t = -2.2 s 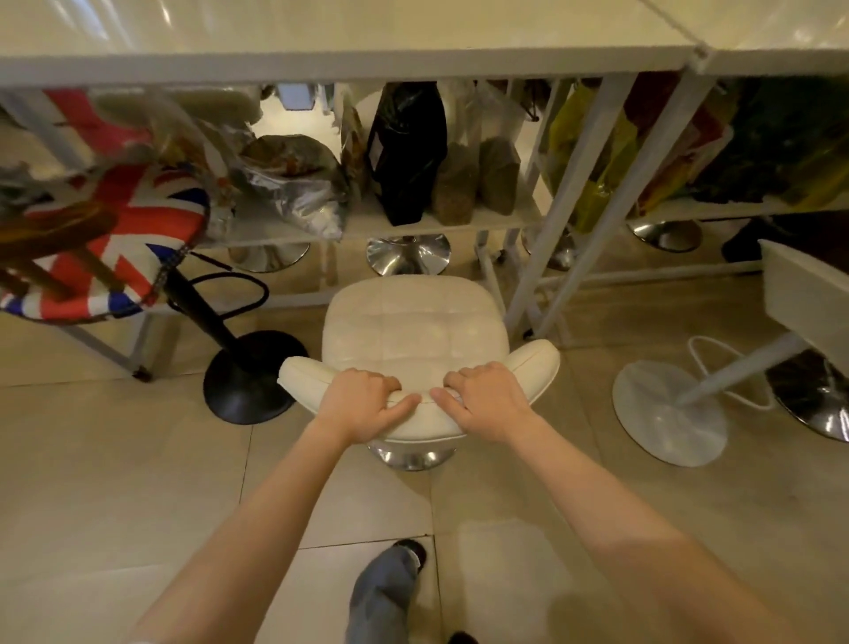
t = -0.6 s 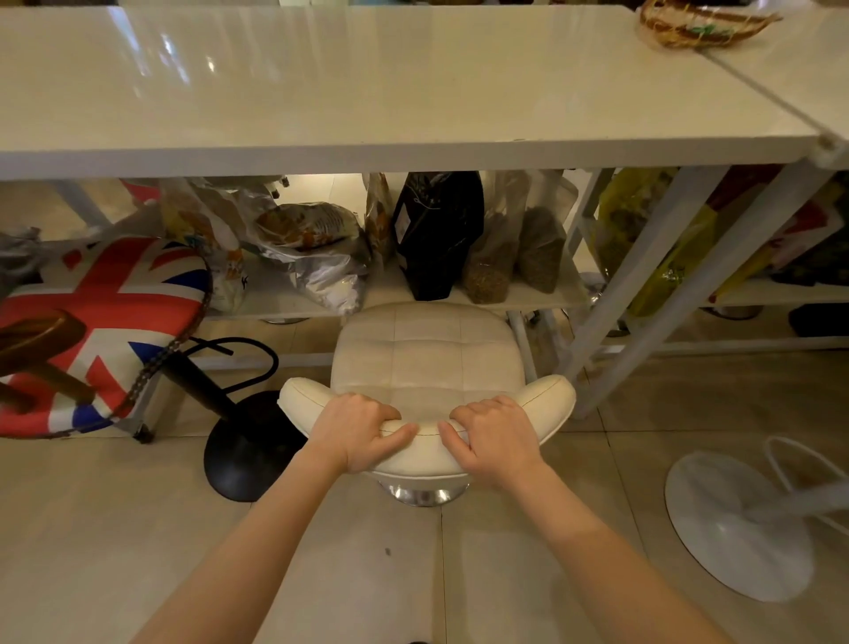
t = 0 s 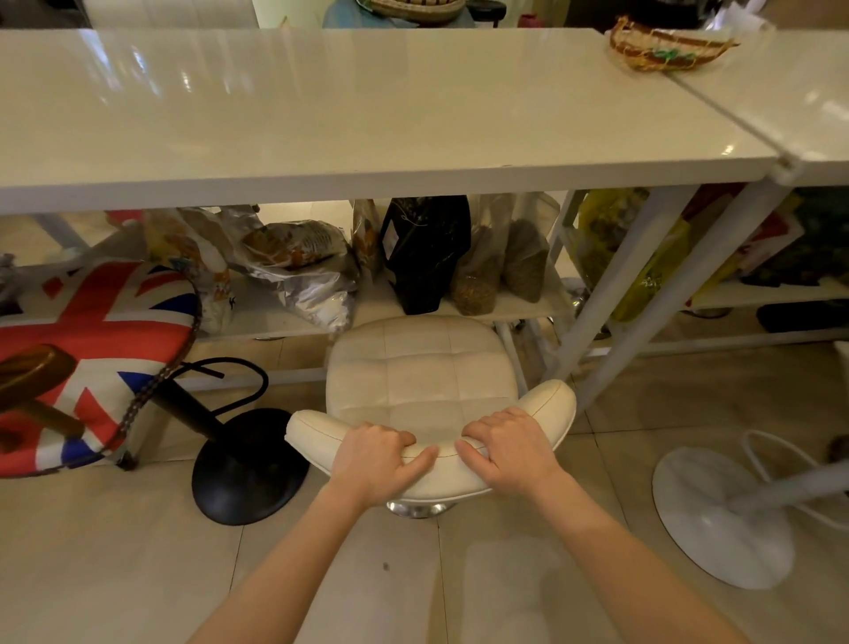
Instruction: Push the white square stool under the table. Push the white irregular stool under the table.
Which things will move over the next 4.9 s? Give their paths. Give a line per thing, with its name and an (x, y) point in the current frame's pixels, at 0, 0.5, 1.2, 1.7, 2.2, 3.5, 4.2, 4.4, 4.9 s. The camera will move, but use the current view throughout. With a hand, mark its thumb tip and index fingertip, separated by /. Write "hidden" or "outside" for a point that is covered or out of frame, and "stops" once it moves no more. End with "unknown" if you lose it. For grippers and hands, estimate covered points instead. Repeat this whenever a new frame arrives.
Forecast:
white square padded stool: (423, 398) (423, 398) outside stops
white irregular oval stool: (783, 494) (783, 494) (783, 494) (783, 494) (783, 494) outside outside outside outside
left hand: (432, 450)/(402, 453) (435, 449)/(405, 454) (742, 381)/(719, 337) outside outside outside outside outside outside
right hand: (456, 436)/(470, 445) (457, 440)/(468, 438) (753, 395)/(768, 357) outside outside outside outside outside outside

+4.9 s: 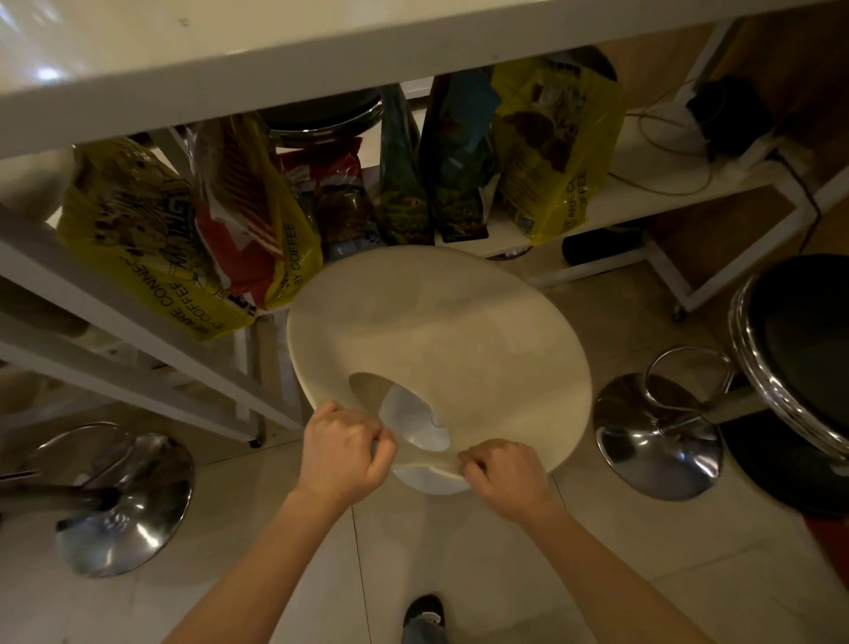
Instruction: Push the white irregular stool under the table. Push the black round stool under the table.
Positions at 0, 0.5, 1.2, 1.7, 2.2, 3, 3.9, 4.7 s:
black round stool with chrome backrest: (800, 356) (800, 356) (800, 356) (800, 356) (800, 356) (800, 356) (823, 364) (763, 329)
left hand: (377, 427)/(363, 458) (465, 444)/(462, 483) (545, 419)/(552, 454) (587, 423)/(545, 392) outside outside outside outside
right hand: (471, 463)/(486, 480) (543, 433)/(528, 436) (574, 375)/(573, 388) (607, 371)/(598, 338) outside outside outside outside

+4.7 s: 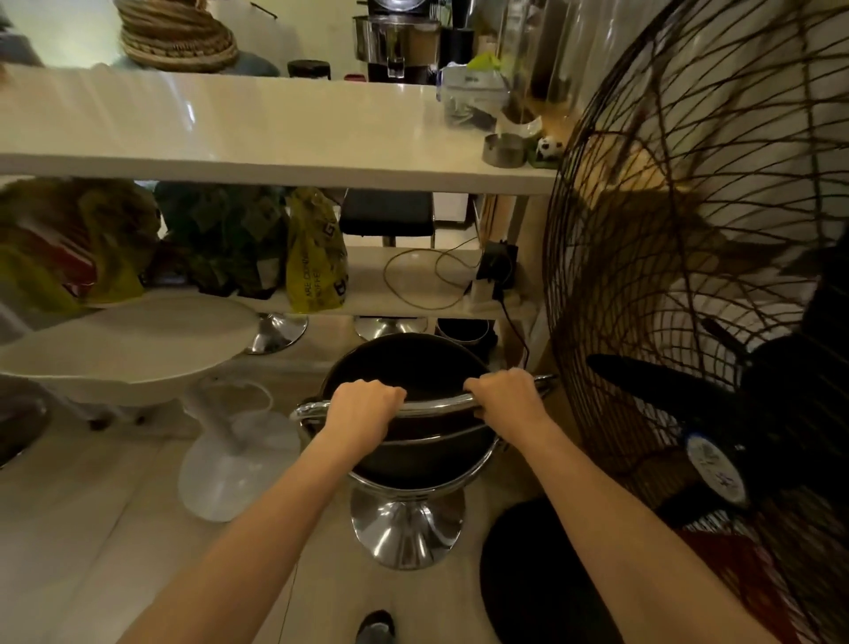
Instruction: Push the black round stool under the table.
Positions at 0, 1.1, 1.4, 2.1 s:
black round stool with chrome backrest: (409, 412) (389, 340) stops
left hand: (386, 408)/(393, 398) (355, 288)/(362, 277) (345, 288)/(357, 274) (345, 288)/(355, 281)
right hand: (473, 399)/(464, 382) (422, 289)/(420, 282) (418, 295)/(408, 286) (415, 291)/(408, 282)

